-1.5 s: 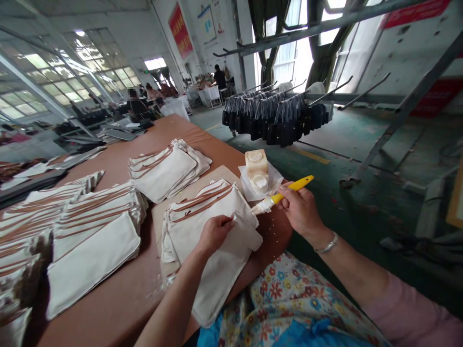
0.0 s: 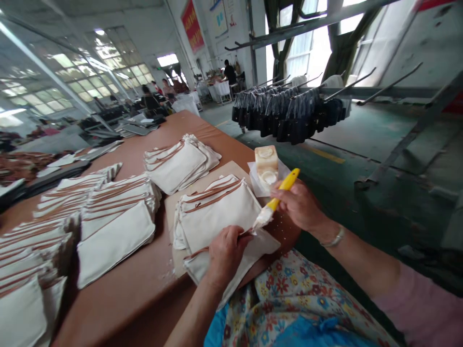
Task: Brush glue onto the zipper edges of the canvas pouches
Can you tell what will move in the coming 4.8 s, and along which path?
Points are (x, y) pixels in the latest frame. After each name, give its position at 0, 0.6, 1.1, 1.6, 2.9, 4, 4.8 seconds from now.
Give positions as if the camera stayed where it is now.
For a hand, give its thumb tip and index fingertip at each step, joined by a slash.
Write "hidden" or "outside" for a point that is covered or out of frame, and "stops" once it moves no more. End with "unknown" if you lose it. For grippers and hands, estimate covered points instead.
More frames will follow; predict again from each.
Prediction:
yellow-handled glue brush: (274, 202) (278, 200) (281, 199) (299, 198) (285, 194) (282, 170) (287, 175)
white canvas pouch with brown zipper: (240, 260) (141, 263) (121, 243) stops
white canvas pouch with brown zipper: (217, 214) (217, 214) (217, 214) (230, 215) (251, 253) (225, 243) (232, 242)
left hand: (248, 237)/(243, 233) (131, 235)/(121, 247) (176, 187)/(177, 187) (240, 192)/(235, 192) (260, 221)/(258, 226) unknown

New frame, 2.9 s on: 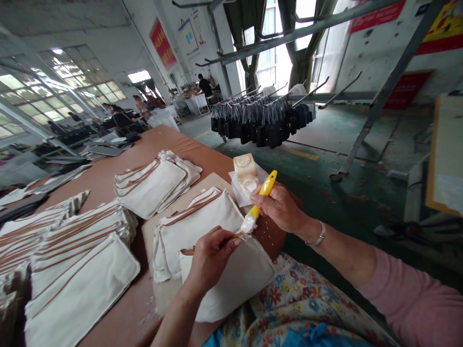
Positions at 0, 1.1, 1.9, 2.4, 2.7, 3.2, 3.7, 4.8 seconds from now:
yellow-handled glue brush: (257, 206) (257, 179) (263, 183) (260, 197) (247, 203) (261, 194) (257, 201) (270, 218)
white canvas pouch with brown zipper: (233, 276) (208, 268) (215, 266) (217, 266) (220, 269) (229, 267) (225, 275) (12, 344)
right hand: (251, 194)/(256, 204) (255, 178)/(256, 181) (262, 183)/(261, 184) (259, 189)/(259, 194) (245, 195)/(248, 201) (256, 190)/(257, 196) (251, 198)/(258, 203) (266, 208)/(267, 208)

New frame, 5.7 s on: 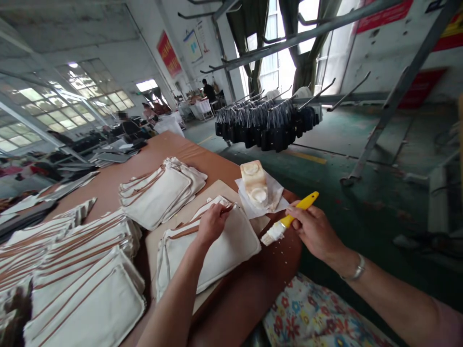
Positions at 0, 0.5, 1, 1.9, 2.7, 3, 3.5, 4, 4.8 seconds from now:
yellow-handled glue brush: (289, 220) (276, 203) (288, 202) (314, 194) (291, 218) (284, 212) (273, 219) (272, 225) (276, 240)
white canvas pouch with brown zipper: (221, 247) (248, 306) (265, 328) hidden (230, 279) (234, 277) (244, 285) (231, 291) outside
left hand: (227, 213)/(228, 211) (244, 239)/(249, 241) (254, 258)/(256, 258) (218, 238)/(222, 254) (241, 230)/(238, 236) (250, 234)/(249, 234) (259, 250)/(257, 248) (255, 260)/(254, 263) outside
right hand: (288, 207)/(289, 211) (271, 198)/(271, 203) (282, 194)/(281, 200) (319, 178)/(321, 189) (291, 206)/(298, 213) (283, 201)/(287, 206) (270, 206)/(271, 211) (270, 214)/(273, 222) unknown

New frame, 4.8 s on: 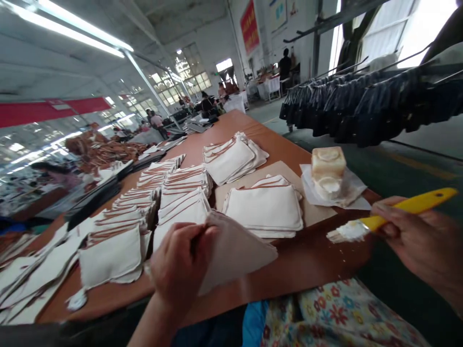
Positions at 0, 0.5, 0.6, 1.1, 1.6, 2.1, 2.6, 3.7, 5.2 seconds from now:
yellow-handled glue brush: (361, 217) (361, 227) (366, 222) (393, 220) (356, 185) (384, 182) (398, 207) (347, 174) (363, 196)
white canvas pouch with brown zipper: (224, 251) (181, 223) (212, 216) stops
white canvas pouch with brown zipper: (262, 208) (262, 208) (262, 208) (269, 202) (298, 229) (307, 246) (313, 255) (270, 232) (317, 251)
left hand: (213, 227)/(207, 230) (201, 191)/(202, 190) (212, 187)/(213, 185) (286, 185)/(284, 185) (308, 201)/(308, 202) (324, 215)/(323, 216) (323, 228)/(321, 226) unknown

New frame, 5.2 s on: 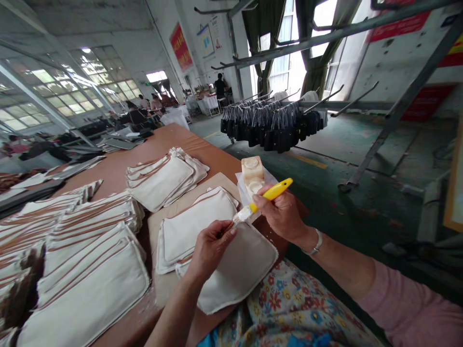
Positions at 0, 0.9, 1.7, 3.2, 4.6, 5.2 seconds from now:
yellow-handled glue brush: (259, 203) (273, 209) hidden (277, 193) (280, 208) (327, 188)
white canvas pouch with brown zipper: (235, 265) (244, 271) (66, 326) (115, 280) stops
white canvas pouch with brown zipper: (192, 225) (192, 225) (192, 225) (217, 234) (230, 262) (224, 255)
left hand: (237, 230)/(237, 227) (245, 252)/(244, 248) (93, 259)/(87, 270) (220, 207)/(223, 206) (235, 252)/(234, 254) (189, 193)/(207, 213)
right hand: (258, 193)/(259, 198) (265, 196)/(268, 199) unknown

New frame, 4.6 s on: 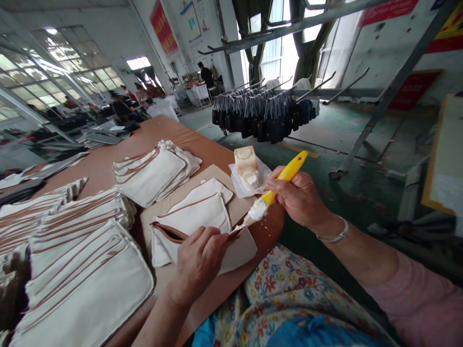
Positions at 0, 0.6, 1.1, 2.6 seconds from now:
yellow-handled glue brush: (271, 194) (317, 170) (301, 187) (263, 192)
white canvas pouch with brown zipper: (224, 251) (215, 242) (219, 251) (247, 255)
left hand: (229, 240)/(228, 242) (173, 181)/(196, 202) (190, 216)/(188, 222) (250, 221)/(248, 228)
right hand: (264, 183)/(267, 192) (322, 155)/(327, 169) (302, 175)/(311, 187) (259, 183)/(261, 190)

